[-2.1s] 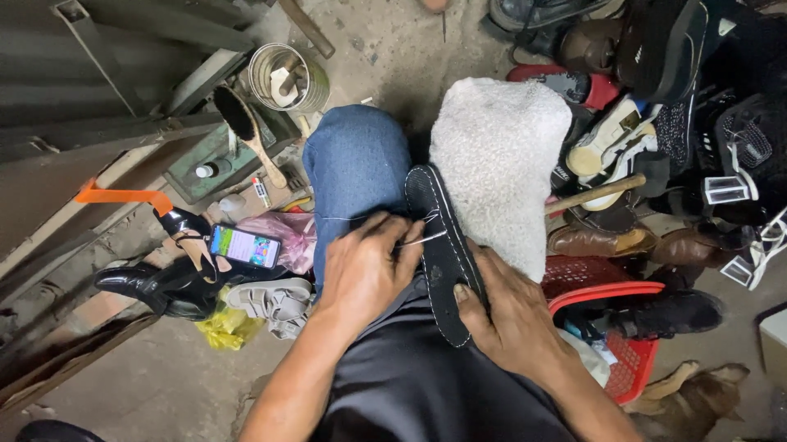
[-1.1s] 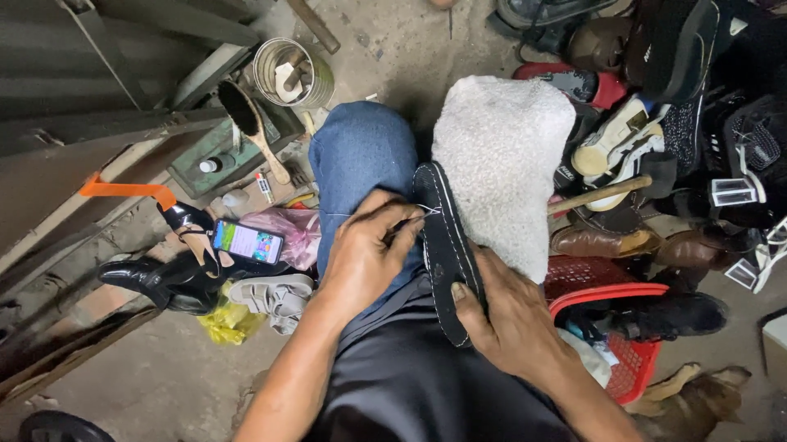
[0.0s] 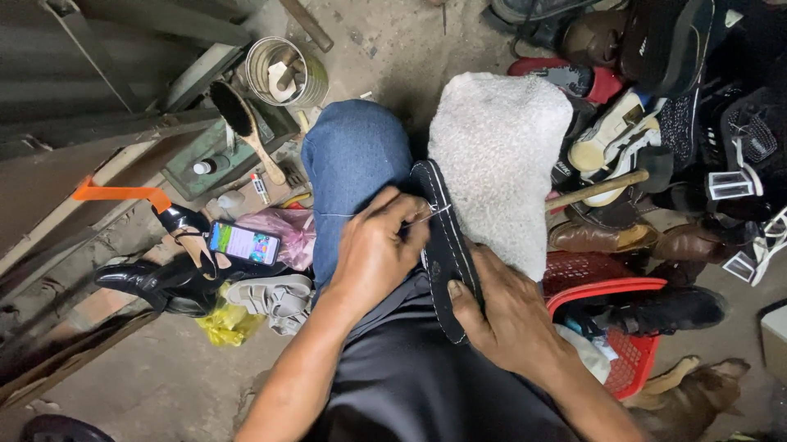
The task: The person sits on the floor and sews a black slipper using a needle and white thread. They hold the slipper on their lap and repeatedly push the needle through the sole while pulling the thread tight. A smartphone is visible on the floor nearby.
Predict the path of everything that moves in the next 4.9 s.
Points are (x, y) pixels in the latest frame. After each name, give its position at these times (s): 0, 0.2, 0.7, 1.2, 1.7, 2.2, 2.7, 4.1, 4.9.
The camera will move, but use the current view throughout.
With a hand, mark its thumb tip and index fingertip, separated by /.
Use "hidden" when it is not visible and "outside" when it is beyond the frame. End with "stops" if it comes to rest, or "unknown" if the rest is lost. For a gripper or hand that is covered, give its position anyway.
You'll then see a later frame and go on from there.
black slipper with white stitching: (444, 250) (443, 250) (433, 254) (433, 254) (479, 245) (487, 243) (472, 245) (435, 258) (436, 262)
sewing awl needle: (416, 221) (393, 228) (407, 244) (419, 257) (436, 227) (451, 214) (431, 218) hidden (367, 249)
white thread: (430, 212) (418, 218) (383, 215) (469, 231) (394, 200) (394, 200) (394, 200) (336, 206) (403, 228)
left hand: (419, 224)/(426, 213) (395, 248)/(396, 243) (348, 231)/(346, 195) (400, 255)/(423, 221) (401, 275)/(418, 235) (414, 255)/(441, 214) (388, 247)/(421, 229) (407, 238)/(421, 219) (385, 259)/(351, 257)
right hand: (455, 286)/(448, 249) (453, 288)/(453, 240) (560, 241)/(549, 247) (551, 234)/(550, 259) (516, 293)/(509, 286) (531, 283)/(538, 292) (482, 310)/(485, 234) (456, 236)/(449, 216) (501, 291)/(495, 294)

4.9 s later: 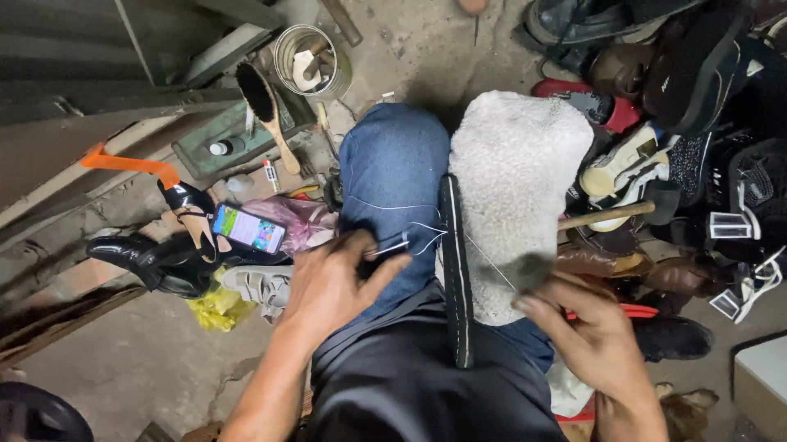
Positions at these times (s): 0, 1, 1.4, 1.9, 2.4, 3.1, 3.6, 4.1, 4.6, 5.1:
black slipper with white stitching: (456, 270) (463, 266) (466, 267) (461, 268) (461, 268) (493, 262) (506, 257) (507, 255) (491, 259) (457, 266)
sewing awl needle: (386, 250) (436, 266) (455, 242) (282, 259) (437, 263) (436, 219) (490, 229) (488, 229) (465, 226) (447, 231)
white thread: (427, 233) (445, 238) (443, 212) (406, 231) (480, 245) (425, 218) (425, 218) (425, 218) (466, 224) (510, 230)
left hand: (405, 262)/(369, 257) (451, 281)/(449, 278) (440, 231)/(451, 218) (294, 259)/(299, 248) (417, 261)/(440, 233) (411, 257)/(426, 223) (455, 268)/(479, 235) (448, 271)/(478, 235) (431, 250)/(465, 228) (398, 249)/(437, 234)
right hand: (521, 305)/(513, 307) (464, 314)/(478, 253) (473, 308)/(477, 260) (547, 262)/(545, 273) (536, 265)/(520, 290) (513, 315)/(513, 267) (555, 301)/(545, 300) (556, 300)/(551, 302) (489, 324)/(512, 258) (539, 259)/(565, 258)

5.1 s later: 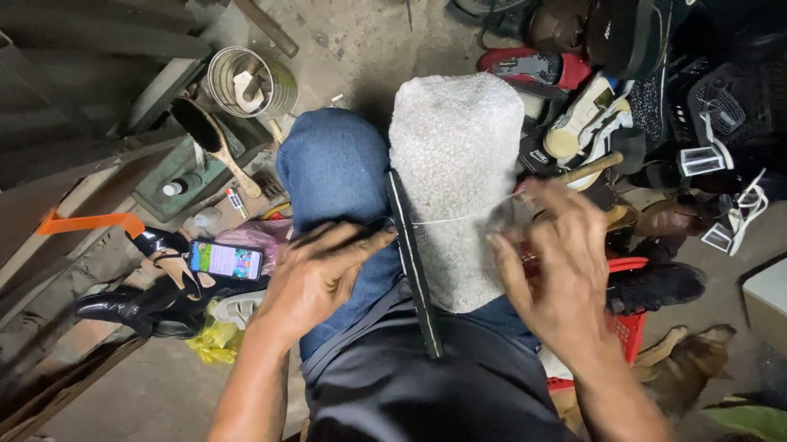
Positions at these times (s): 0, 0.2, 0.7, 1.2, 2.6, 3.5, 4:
sewing awl needle: (401, 230) (404, 230) (401, 233) (402, 234) (381, 262) (357, 266) hidden
white thread: (457, 219) (425, 225) (422, 239) (423, 232) (367, 229) (386, 243) (382, 236)
left hand: (357, 257)/(389, 235) (356, 258)/(393, 231) (369, 249)/(397, 246) (376, 249)/(392, 248) (390, 258)/(395, 247) (361, 275)/(365, 272) (361, 261)/(358, 231)
right hand: (492, 242)/(518, 236) (428, 244)/(429, 226) (436, 269)/(419, 258) (436, 245)/(419, 224) (408, 341)/(429, 228) (469, 275)/(476, 263) (438, 245)/(435, 223)

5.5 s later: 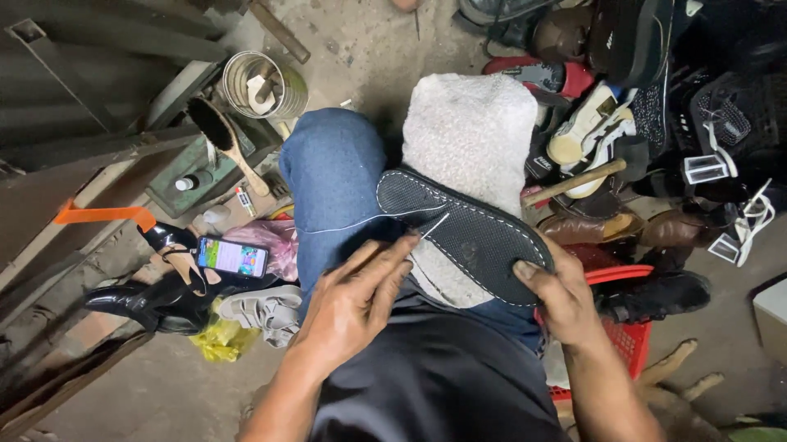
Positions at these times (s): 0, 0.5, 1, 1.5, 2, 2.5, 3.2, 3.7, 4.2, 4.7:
black slipper with white stitching: (466, 236) (467, 237) (449, 245) (416, 252) (416, 252) (416, 252) (412, 255) stops
sewing awl needle: (432, 228) (443, 218) (416, 225) (409, 212) (405, 218) hidden hidden (407, 234) (313, 268) (342, 272)
white thread: (373, 217) (373, 217) (373, 217) (460, 205) (420, 214) (370, 221) (307, 229) (422, 227) (368, 245) (365, 233)
left hand: (401, 272)/(412, 239) (413, 262)/(430, 226) (377, 256)/(404, 233) (365, 241)/(393, 216) (388, 232)/(388, 228) (392, 233)/(394, 230) (389, 244)/(386, 246) (393, 245)/(392, 248) (342, 280)/(293, 286) (372, 268)/(365, 253)
right hand: (521, 267)/(501, 243) (525, 267)/(511, 261) (467, 296)/(473, 237) (500, 228)/(511, 235) (444, 263)/(443, 246) (440, 251)/(440, 206) (441, 274)/(435, 262) (438, 238)/(430, 226) (444, 270)/(442, 237) (477, 321)/(490, 329)

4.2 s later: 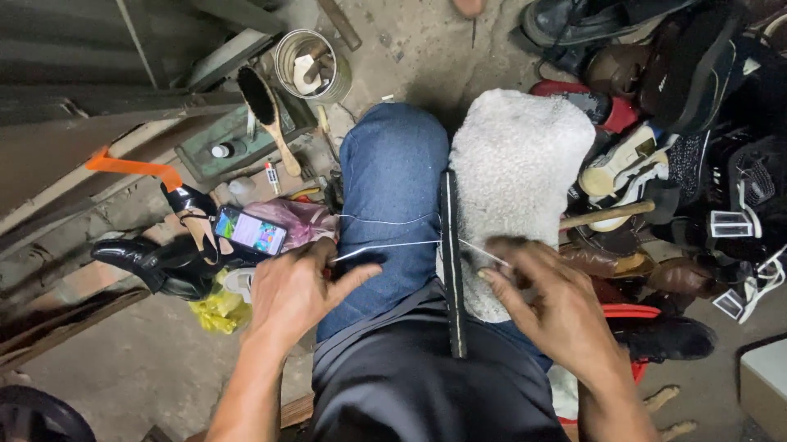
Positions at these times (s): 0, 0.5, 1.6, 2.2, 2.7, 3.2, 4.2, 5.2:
black slipper with white stitching: (453, 263) (453, 263) (465, 263) (462, 262) (464, 259) (498, 253) (494, 251) (441, 251)
sewing awl needle: (347, 255) (382, 266) (425, 263) (415, 254) (452, 282) (475, 244) (473, 234) (449, 218)
white thread: (412, 243) (423, 233) (451, 248) (441, 235) (385, 228) (414, 225) (414, 225) (477, 213)
left hand: (374, 273)/(322, 270) (413, 267)/(407, 250) (427, 272)/(434, 270) (426, 258)/(428, 214) (430, 278)/(453, 249) (449, 274)/(464, 239) (422, 272)/(462, 240) (407, 235)/(434, 219)
right hand: (486, 282)/(487, 248) (525, 339)/(533, 349) (467, 305)/(475, 280) (587, 285)/(579, 309) (455, 360)/(479, 282) (532, 297)/(520, 263) (514, 305)/(529, 255) (474, 234)/(506, 196)

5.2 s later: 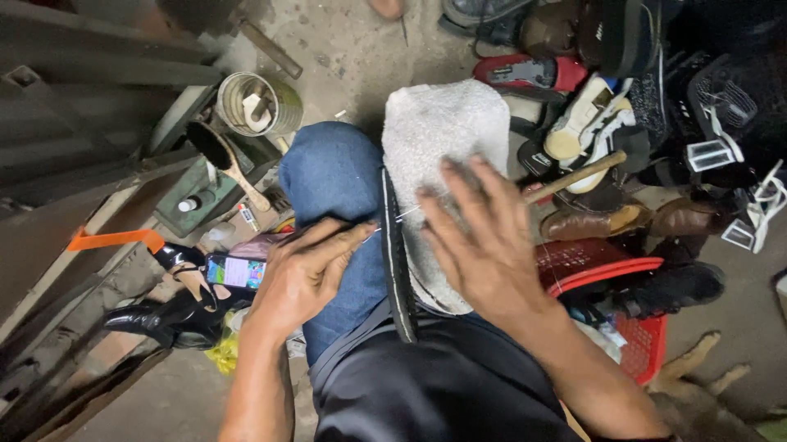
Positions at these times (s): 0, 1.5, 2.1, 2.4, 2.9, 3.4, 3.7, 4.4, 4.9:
black slipper with white stitching: (396, 255) (396, 255) (394, 253) (400, 253) (398, 259) (398, 259) (398, 259) (398, 259) (413, 254)
sewing awl needle: (389, 222) (321, 257) (354, 263) (349, 294) (372, 257) (360, 278) (251, 285) (382, 282) (390, 272)
white thread: (411, 211) (368, 241) (375, 232) (352, 247) (441, 240) (390, 251) (381, 243) (410, 248) (317, 253)
left hand: (351, 248)/(374, 227) (346, 276)/(305, 281) (377, 255)/(366, 239) (378, 290)/(364, 302) (374, 253)/(364, 264) (369, 279)/(368, 276) (267, 283)/(271, 278) (373, 274)/(385, 260) (385, 278)/(394, 250)
right hand: (416, 232)/(424, 190) (432, 261)/(440, 270) (388, 346)/(410, 241) (400, 339)/(411, 241) (529, 240)/(531, 214) (427, 253)/(418, 248) (500, 212)/(490, 206) (428, 266)/(421, 263) (416, 331)/(433, 270)

